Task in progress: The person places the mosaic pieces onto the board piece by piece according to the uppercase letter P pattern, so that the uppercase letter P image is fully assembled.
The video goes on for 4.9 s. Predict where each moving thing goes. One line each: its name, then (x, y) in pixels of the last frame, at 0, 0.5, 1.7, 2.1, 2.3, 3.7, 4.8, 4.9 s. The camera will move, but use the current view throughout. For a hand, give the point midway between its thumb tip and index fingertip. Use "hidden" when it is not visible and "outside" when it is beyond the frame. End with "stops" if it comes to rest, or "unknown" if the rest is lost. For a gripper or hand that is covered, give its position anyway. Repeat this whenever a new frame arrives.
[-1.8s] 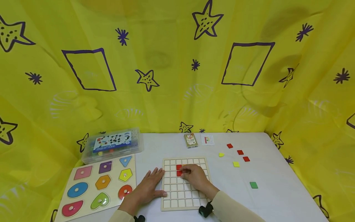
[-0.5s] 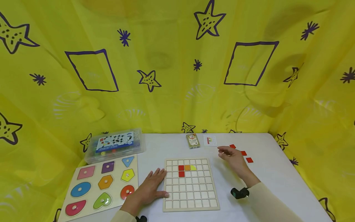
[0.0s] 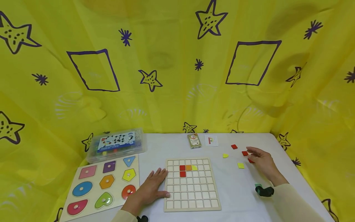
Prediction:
red square mosaic tile: (251, 161) (251, 161) (251, 159) (250, 156) (248, 155) (218, 157) (187, 173) (185, 175)
right hand: (250, 152) (256, 159) (256, 160) (254, 157) (252, 156) (223, 157) (190, 174) (189, 176)

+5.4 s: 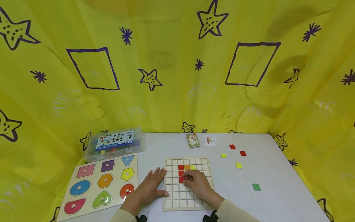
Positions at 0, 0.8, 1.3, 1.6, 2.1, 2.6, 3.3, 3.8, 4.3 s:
right hand: (185, 181) (185, 182) (185, 180) (185, 177) (193, 167) (223, 151) (248, 151) (247, 154) (247, 156)

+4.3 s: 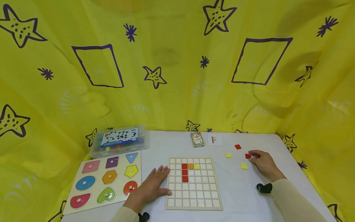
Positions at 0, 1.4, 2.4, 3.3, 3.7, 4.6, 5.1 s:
red square mosaic tile: (248, 156) (244, 151) (231, 151) (211, 162) (199, 172) (187, 184) (186, 185)
right hand: (253, 157) (249, 152) (235, 152) (216, 163) (202, 173) (190, 185) (189, 186)

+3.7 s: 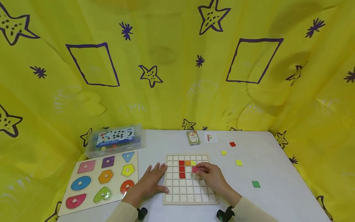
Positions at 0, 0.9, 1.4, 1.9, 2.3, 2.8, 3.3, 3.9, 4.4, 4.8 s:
red square mosaic tile: (195, 170) (184, 181) stops
right hand: (198, 170) (187, 183) (186, 184) (185, 184) (186, 182) (188, 178) (207, 158) (232, 142) (238, 142) (237, 144)

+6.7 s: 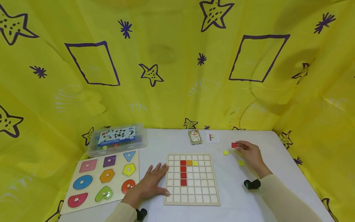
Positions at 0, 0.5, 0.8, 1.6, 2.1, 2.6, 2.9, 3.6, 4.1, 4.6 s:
red square mosaic tile: (234, 145) (226, 148) (222, 150) (213, 159) (206, 165) (191, 179) (187, 186) (184, 189) stops
right hand: (239, 145) (231, 148) (227, 151) (218, 160) (209, 167) (193, 181) (189, 187) (187, 191) (188, 189) (193, 183)

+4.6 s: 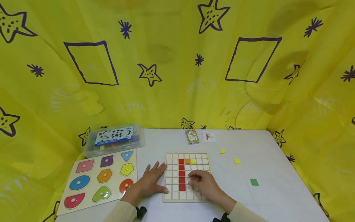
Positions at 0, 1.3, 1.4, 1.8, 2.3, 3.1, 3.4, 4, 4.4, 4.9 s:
green square mosaic tile: (255, 182) (255, 182) (255, 182) (255, 182) (254, 175) (249, 164) (243, 161) (231, 158) (220, 158) (207, 160)
right hand: (191, 181) (255, 174) (257, 176) (257, 182) (257, 176) (254, 165) (249, 162) (235, 159) (225, 158) (211, 161)

